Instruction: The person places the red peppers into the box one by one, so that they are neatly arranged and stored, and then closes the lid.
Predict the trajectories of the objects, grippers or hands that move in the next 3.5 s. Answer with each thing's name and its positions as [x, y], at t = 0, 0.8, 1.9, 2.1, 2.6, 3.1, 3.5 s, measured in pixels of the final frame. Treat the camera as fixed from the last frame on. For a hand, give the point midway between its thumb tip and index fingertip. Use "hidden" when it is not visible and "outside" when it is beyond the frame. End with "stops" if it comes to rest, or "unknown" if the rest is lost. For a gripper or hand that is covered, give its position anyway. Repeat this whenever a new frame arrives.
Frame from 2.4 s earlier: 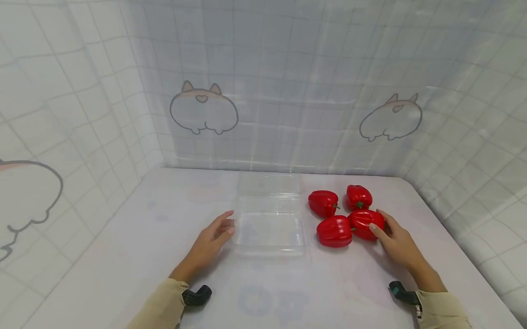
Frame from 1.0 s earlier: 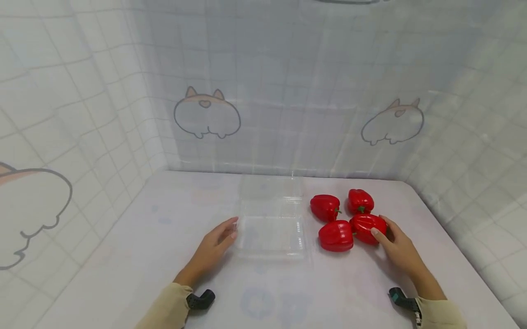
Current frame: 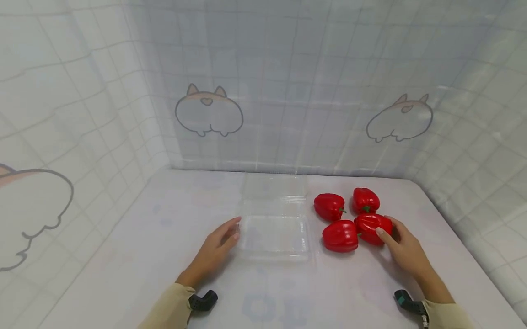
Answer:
red bell pepper: [373, 228] [380, 225] [371, 200] [364, 198] [349, 195] [340, 191] [335, 190]
right hand: [376, 227] [386, 222] [375, 197] [367, 194] [349, 193] [340, 188] [333, 185]

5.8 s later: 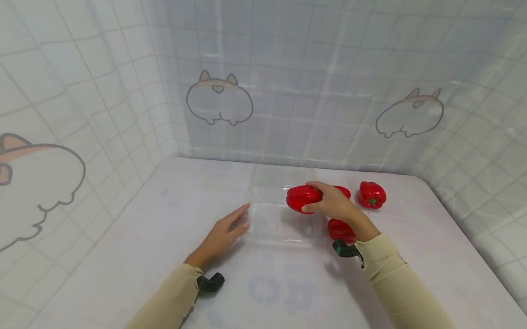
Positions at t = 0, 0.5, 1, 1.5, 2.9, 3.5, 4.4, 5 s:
red bell pepper: [305, 198] [303, 201] [301, 205] stops
right hand: [299, 198] [297, 199] [295, 204] stops

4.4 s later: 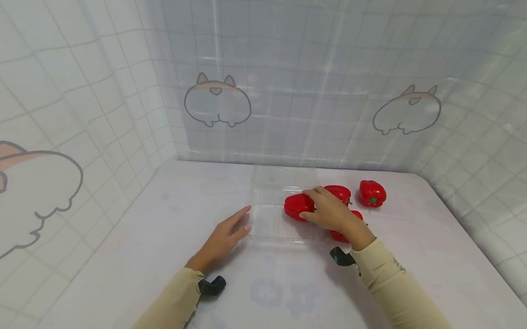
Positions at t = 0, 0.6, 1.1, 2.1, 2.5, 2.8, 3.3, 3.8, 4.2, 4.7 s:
right hand: [296, 206] [295, 206] [298, 202] [349, 199] [353, 210] [351, 213] [353, 217] stops

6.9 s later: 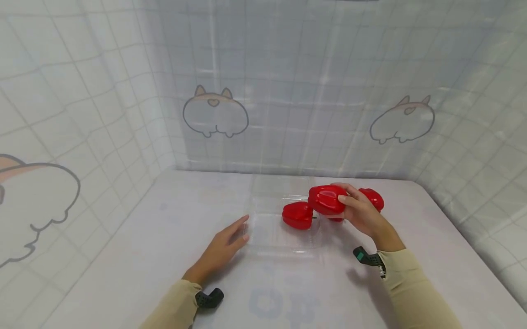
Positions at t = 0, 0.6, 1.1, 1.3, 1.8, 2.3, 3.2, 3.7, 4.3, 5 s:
red bell pepper: [328, 200] [324, 196] [319, 195] [318, 193] [311, 195] [304, 195] [285, 195] [275, 199] [268, 206] [266, 213]
right hand: [328, 192] [323, 189] [318, 187] [317, 186] [311, 188] [304, 188] [283, 190] [272, 193] [263, 203] [257, 212]

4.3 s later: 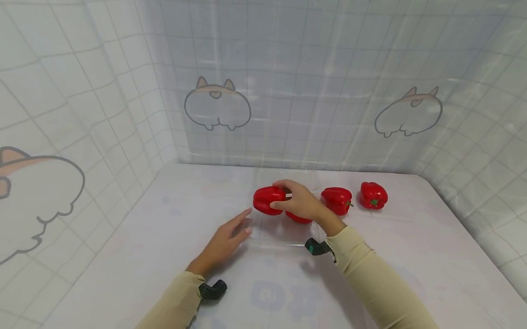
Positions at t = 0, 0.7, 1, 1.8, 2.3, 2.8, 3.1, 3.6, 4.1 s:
right hand: [265, 197] [259, 206] [259, 208] [262, 206] [278, 196] [290, 205] [289, 206] [288, 209] [291, 204]

